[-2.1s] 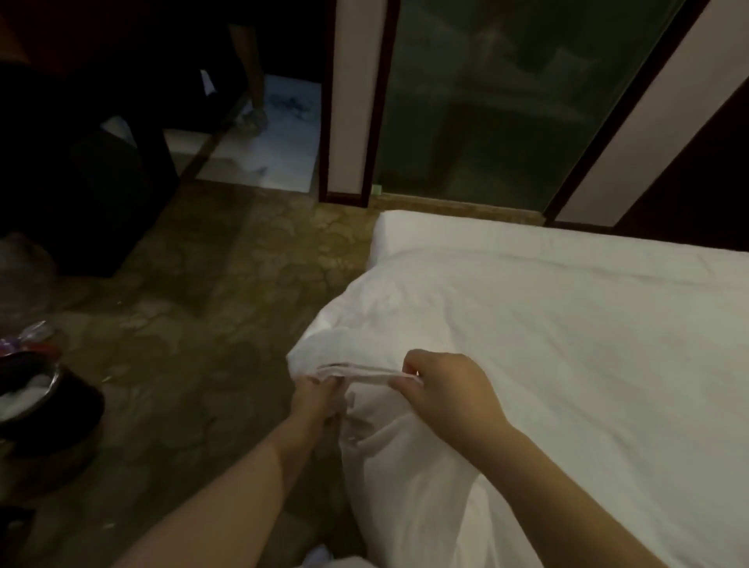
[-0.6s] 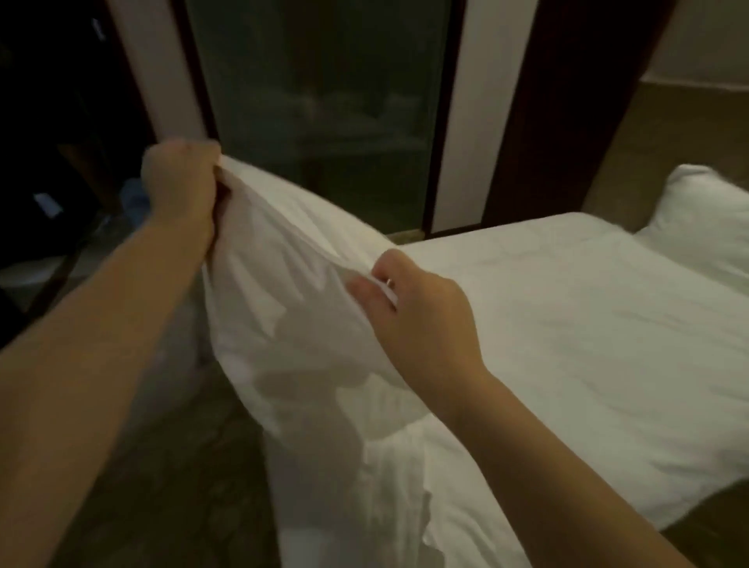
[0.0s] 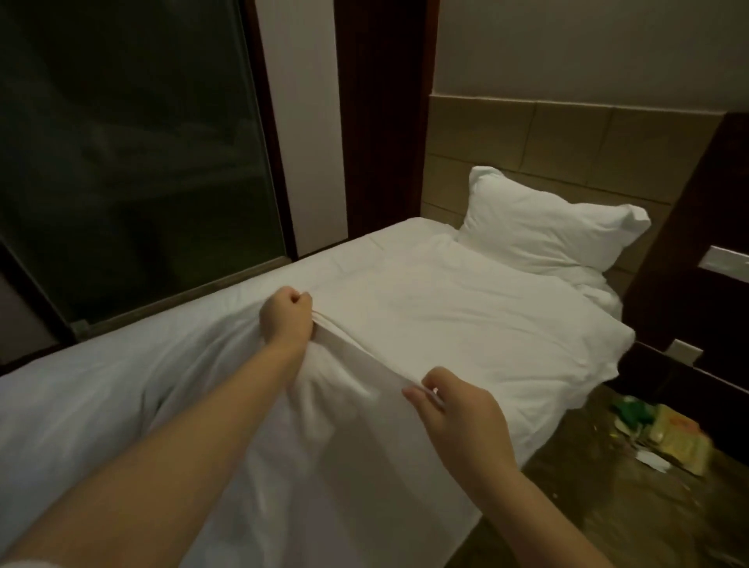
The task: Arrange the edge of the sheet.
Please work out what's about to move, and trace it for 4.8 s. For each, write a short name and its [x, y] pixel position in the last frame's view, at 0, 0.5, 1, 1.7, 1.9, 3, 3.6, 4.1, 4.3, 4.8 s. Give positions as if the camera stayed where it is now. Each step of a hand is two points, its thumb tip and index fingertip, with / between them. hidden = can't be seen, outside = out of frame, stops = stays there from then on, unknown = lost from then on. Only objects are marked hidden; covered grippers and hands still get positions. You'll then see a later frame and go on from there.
white duvet with sheet cover: [392, 345] [452, 273] [569, 256] [564, 253] [576, 256] [586, 286] [601, 273] [598, 278] [590, 278] [564, 288]
left hand: [301, 292]/[307, 305] [422, 186]/[424, 195] [546, 204]/[545, 212] [597, 266]/[597, 268] [635, 276]/[637, 278] [642, 320]/[641, 324] [659, 311]/[659, 308] [648, 314]/[646, 311] [641, 314]/[641, 309] [627, 313]/[627, 314]
right hand: [402, 381]/[419, 395] [513, 243]/[525, 260] [639, 248]/[643, 265] [664, 289]/[661, 294] [660, 289]/[662, 294] [631, 330]/[639, 332] [653, 316]/[650, 310] [653, 315]/[654, 307] [644, 317]/[644, 308] [607, 327]/[604, 332]

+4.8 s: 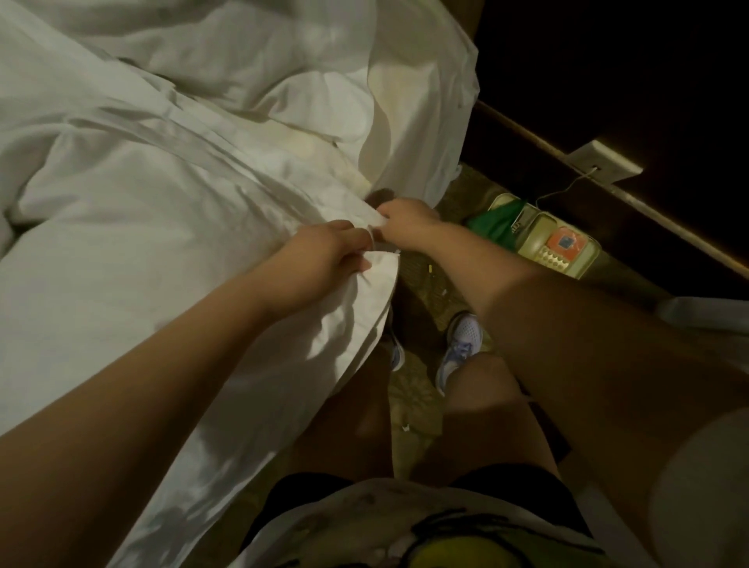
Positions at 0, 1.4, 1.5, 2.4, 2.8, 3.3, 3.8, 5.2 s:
white duvet with sheet cover: [140, 228] outside outside outside hidden outside outside outside
left hand: [366, 257]/[363, 260] [321, 325]/[338, 278] [314, 322]/[331, 279] outside unknown
right hand: [365, 228]/[372, 226] [333, 328]/[319, 337] [323, 325]/[310, 337] outside unknown

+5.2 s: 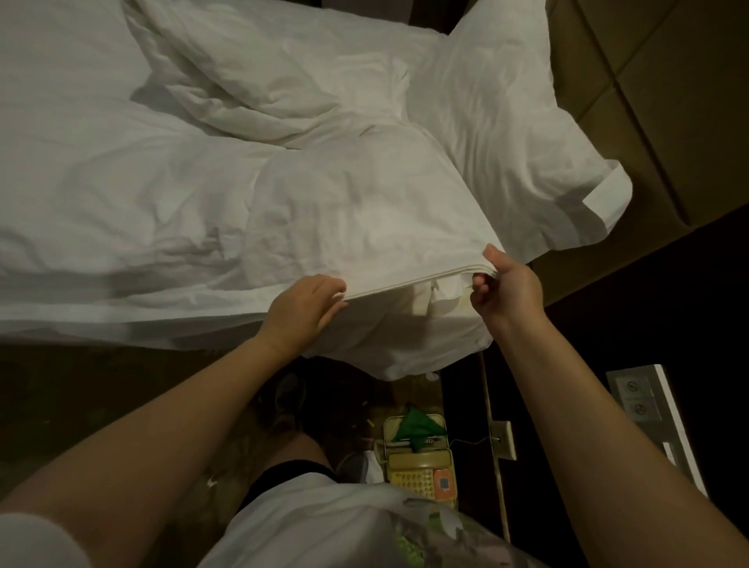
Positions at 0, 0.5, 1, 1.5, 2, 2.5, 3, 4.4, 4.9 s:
white duvet with sheet cover: [252, 187] [252, 185] [265, 187] [260, 190] [262, 189] [267, 192] [262, 195] [268, 202] [266, 200]
left hand: [343, 300]/[340, 294] [351, 289]/[351, 293] [366, 284]/[360, 288] [353, 291]/[350, 294] [340, 310]/[342, 302] [355, 312]/[347, 295] [326, 326]/[331, 309] [326, 325]/[339, 311] [327, 318]/[326, 308]
right hand: [478, 249]/[474, 256] [479, 250]/[476, 255] [480, 252]/[476, 259] [478, 254]/[474, 259] [478, 263]/[473, 270] [478, 257]/[473, 263] [475, 262]/[469, 268] [476, 264]/[470, 271] [477, 260]/[471, 263]

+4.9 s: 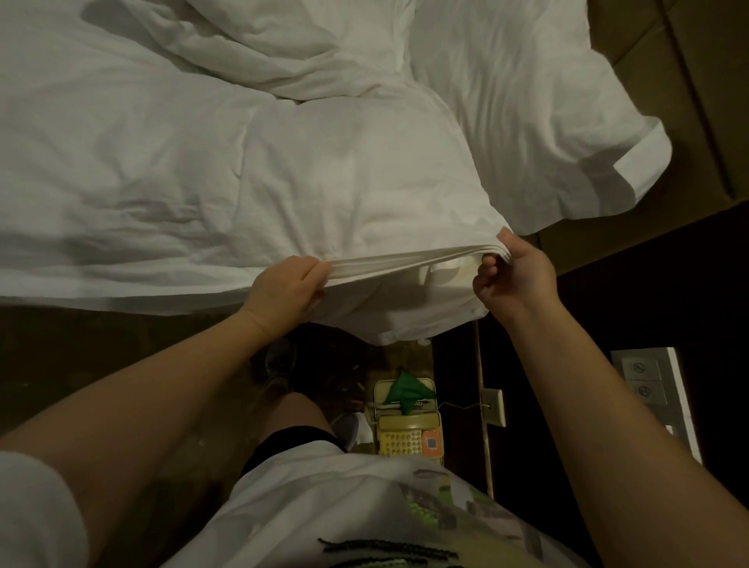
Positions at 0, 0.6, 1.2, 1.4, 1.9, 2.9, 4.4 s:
white duvet with sheet cover: [246, 152] [241, 152] [240, 153] [241, 147] [229, 140] [197, 135] [152, 237]
left hand: [319, 291]/[318, 281] [317, 286]/[316, 280] [301, 296]/[292, 299] [298, 279]/[300, 273] [313, 274]/[317, 264] [232, 256]/[241, 260] [223, 299]/[208, 293]
right hand: [491, 232]/[484, 235] [492, 230]/[482, 233] [487, 245]/[482, 249] [497, 250]/[490, 257] [329, 250]/[306, 262] [314, 249]/[312, 247] [212, 303]/[223, 294]

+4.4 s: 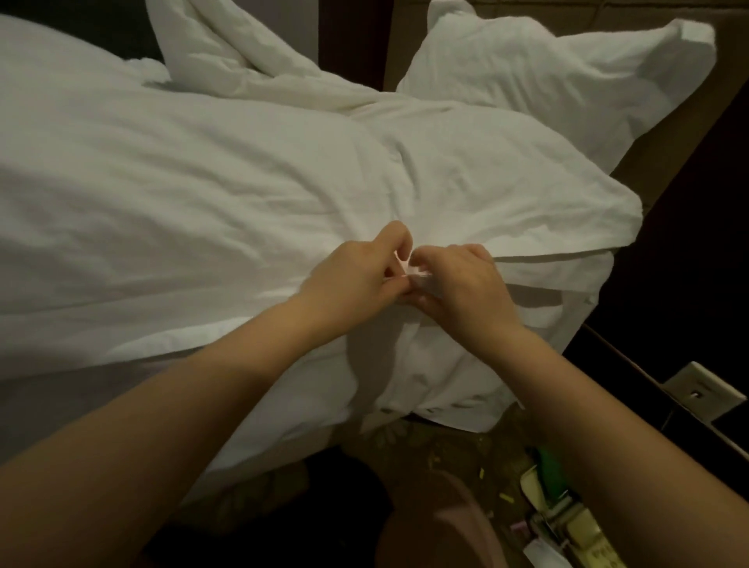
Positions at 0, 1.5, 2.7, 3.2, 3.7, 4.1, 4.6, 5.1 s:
white duvet with sheet cover: [304, 193] [297, 203] [305, 213] [278, 234] [250, 231] [196, 236] [137, 244] [134, 241]
left hand: [412, 273]/[401, 255] [356, 295]/[355, 299] [357, 294]/[364, 289] [353, 339]/[366, 330] [310, 334]/[321, 334] [211, 350]/[202, 360] [196, 361]/[207, 361] [174, 353]/[166, 357]
right hand: [396, 288]/[411, 263] [444, 282]/[420, 282] [414, 300]/[411, 299] [407, 306]/[414, 311] [383, 311]/[395, 309] [331, 337]/[316, 334] [252, 345]/[253, 342] [261, 318]/[256, 314]

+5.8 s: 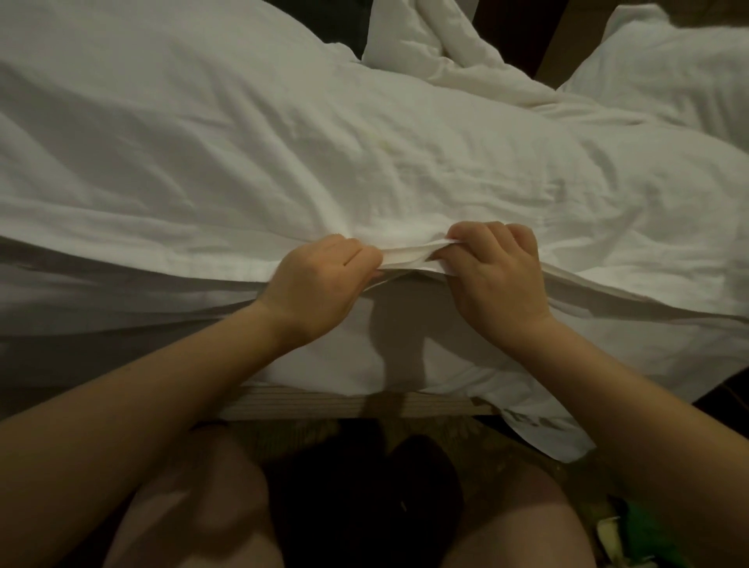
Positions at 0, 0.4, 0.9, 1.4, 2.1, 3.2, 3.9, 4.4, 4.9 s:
white duvet with sheet cover: [369, 170] [368, 173] [370, 178] [372, 181] [374, 176] [268, 158] [241, 164] [231, 144] [210, 150]
left hand: [379, 262]/[360, 272] [370, 273]/[368, 266] [383, 295]/[381, 276] [365, 286]/[371, 280] [341, 254]/[338, 261] [260, 261]/[265, 259] [176, 253]/[185, 252] [105, 255]/[114, 250] [42, 232]/[60, 248]
right hand: [445, 245]/[443, 247] [438, 281]/[407, 285] [422, 288]/[419, 292] [437, 292]/[438, 289] [456, 275]/[462, 278] [273, 270]/[290, 267] [271, 265]/[307, 269] [228, 262]/[257, 266] [131, 268]/[116, 263]

